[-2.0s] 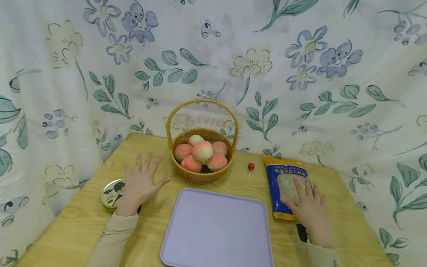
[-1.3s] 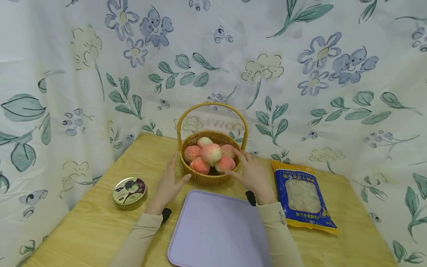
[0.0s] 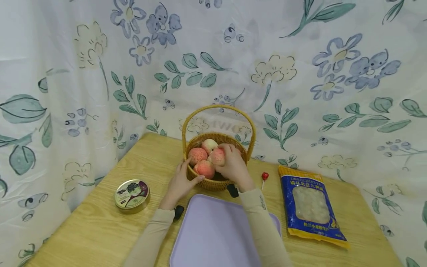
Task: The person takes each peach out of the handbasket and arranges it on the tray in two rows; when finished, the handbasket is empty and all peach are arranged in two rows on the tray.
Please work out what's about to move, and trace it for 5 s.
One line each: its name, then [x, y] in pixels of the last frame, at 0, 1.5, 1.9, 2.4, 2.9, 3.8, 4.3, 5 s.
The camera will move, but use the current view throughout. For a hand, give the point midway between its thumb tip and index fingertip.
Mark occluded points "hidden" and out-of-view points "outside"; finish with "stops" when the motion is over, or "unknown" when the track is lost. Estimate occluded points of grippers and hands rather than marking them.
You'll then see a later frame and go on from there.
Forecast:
pink and cream peach: [218, 157] [201, 205] stops
pink and cream peach: [230, 169] [230, 169] [230, 169] [230, 169] [226, 169] [230, 183] [226, 209] [221, 209]
right hand: [212, 157] [196, 207] [206, 190] [220, 163] [218, 168] [221, 180] [215, 209] [210, 209]

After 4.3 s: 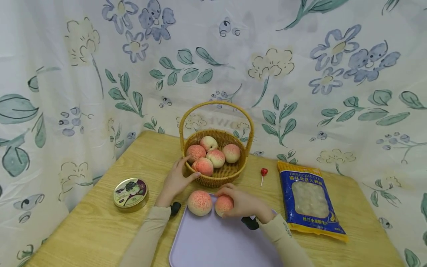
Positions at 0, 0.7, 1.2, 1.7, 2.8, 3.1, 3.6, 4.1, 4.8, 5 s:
pink and cream peach: [216, 158] [216, 158] [216, 158] [216, 158] [213, 159] [213, 154] [224, 150] [241, 176] [243, 206] [243, 207]
right hand: [214, 206] [208, 206] [212, 189] [213, 155] [201, 155] [202, 152] [214, 150] [231, 178] [231, 206] [231, 208]

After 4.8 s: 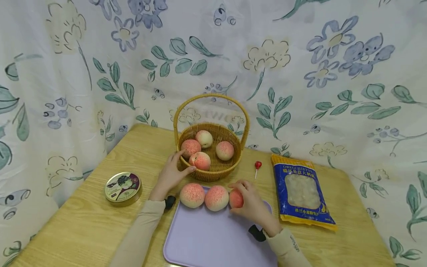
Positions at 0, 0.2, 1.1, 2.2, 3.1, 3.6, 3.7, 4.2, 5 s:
pink and cream peach: [199, 162] [199, 162] [199, 162] [199, 160] [215, 153] [251, 172] [258, 180] [269, 204] [265, 208]
right hand: [225, 199] [225, 201] [213, 169] [194, 158] [209, 153] [245, 172] [251, 180] [261, 204] [257, 207]

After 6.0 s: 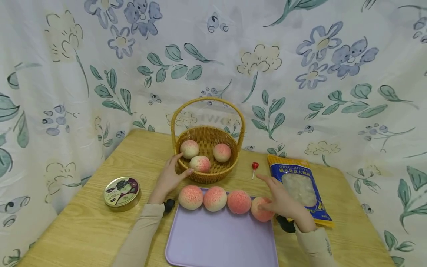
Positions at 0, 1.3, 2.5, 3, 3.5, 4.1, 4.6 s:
pink and cream peach: [189, 149] [186, 146] [200, 149] [192, 189] [184, 219] stops
right hand: [253, 191] [187, 144] [194, 150] [184, 191] [176, 223] [174, 223] [191, 171]

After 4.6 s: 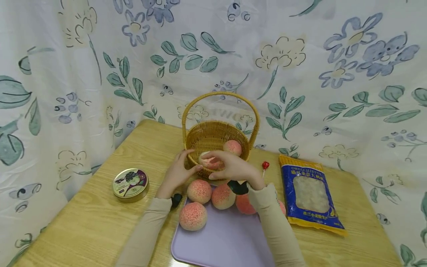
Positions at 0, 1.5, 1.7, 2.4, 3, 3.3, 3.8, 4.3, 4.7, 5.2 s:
pink and cream peach: [210, 160] [208, 157] [215, 155] [222, 169] [221, 213] [222, 223] [221, 223] [233, 221] stops
right hand: [201, 168] [200, 155] [207, 153] [214, 167] [211, 213] [214, 222] [213, 221] [212, 185] [213, 153] [219, 140]

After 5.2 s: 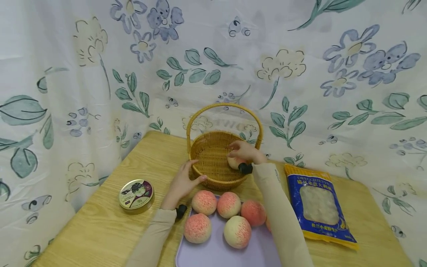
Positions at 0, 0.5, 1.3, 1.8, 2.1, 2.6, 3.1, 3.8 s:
pink and cream peach: [236, 159] [235, 158] [231, 156] [237, 169] [249, 191] [267, 234] [262, 242] [255, 243]
right hand: [224, 150] [225, 156] [220, 154] [226, 168] [237, 191] [254, 235] [251, 244] [246, 245]

